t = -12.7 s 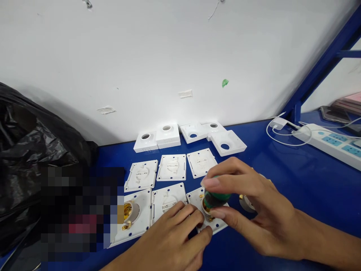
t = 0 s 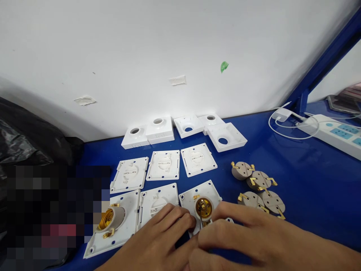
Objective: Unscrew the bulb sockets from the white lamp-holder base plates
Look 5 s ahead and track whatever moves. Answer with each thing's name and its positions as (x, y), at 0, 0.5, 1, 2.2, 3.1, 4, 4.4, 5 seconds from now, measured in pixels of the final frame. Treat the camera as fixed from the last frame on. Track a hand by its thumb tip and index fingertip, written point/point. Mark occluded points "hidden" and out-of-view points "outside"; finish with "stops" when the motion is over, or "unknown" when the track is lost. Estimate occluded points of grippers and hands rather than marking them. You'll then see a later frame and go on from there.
green and black screwdriver: hidden hidden (229, 256) (226, 194) (222, 196) (232, 182) (243, 143) (230, 172)

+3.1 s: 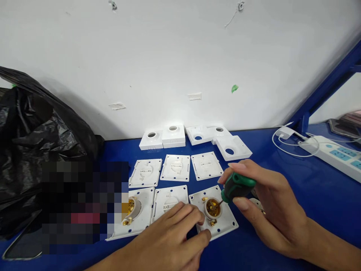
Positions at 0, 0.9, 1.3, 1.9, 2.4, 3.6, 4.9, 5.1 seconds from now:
green and black screwdriver: (235, 187) (244, 176) (252, 151) (240, 172) (243, 177) (239, 185) (247, 164) (258, 165)
left hand: (199, 239)/(210, 242) (202, 237)/(225, 222) (200, 237)/(225, 225) (201, 236)/(225, 226) (200, 236)/(224, 226) (201, 236)/(225, 227) (192, 234)/(223, 228) (190, 228)/(218, 226)
right hand: (234, 204)/(236, 171) (244, 177)/(244, 149) (258, 138)/(254, 116) (233, 174)/(232, 150) (235, 181)/(239, 155) (247, 183)/(234, 165) (255, 151)/(248, 135) (262, 146)/(255, 134)

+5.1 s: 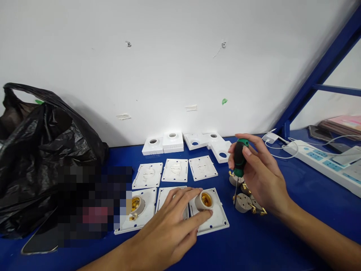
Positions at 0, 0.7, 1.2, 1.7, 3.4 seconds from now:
green and black screwdriver: (239, 162) (243, 158) (248, 149) (254, 145) (228, 180)
ceramic and brass bulb socket: (205, 201) (206, 185) (227, 182) (230, 184) (230, 184)
ceramic and brass bulb socket: (137, 205) (137, 205) (137, 205) (137, 205) (131, 212)
white square base plate: (209, 212) (209, 212) (209, 212) (213, 209) (142, 219)
left hand: (188, 219)/(212, 215) (200, 191)/(204, 197) (225, 189)/(230, 181) (211, 200)/(222, 198) (135, 214)/(134, 202)
right hand: (242, 148)/(236, 139) (241, 145)/(235, 136) (247, 135)/(240, 129) (249, 141)/(247, 127) (215, 182)/(214, 163)

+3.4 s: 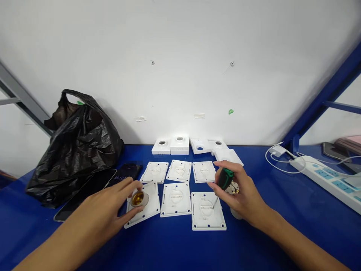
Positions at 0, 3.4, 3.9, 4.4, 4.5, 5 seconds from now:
green and black screwdriver: (225, 181) (243, 162) (241, 163) (243, 164) (243, 165) (225, 177)
ceramic and brass bulb socket: (139, 199) (209, 206) stops
white square base plate: (143, 205) (208, 212) stops
right hand: (213, 182)/(213, 165) (228, 159)/(236, 148) (228, 162)/(236, 151) (227, 162)/(236, 151) (226, 164)/(236, 151) (216, 180)/(213, 166)

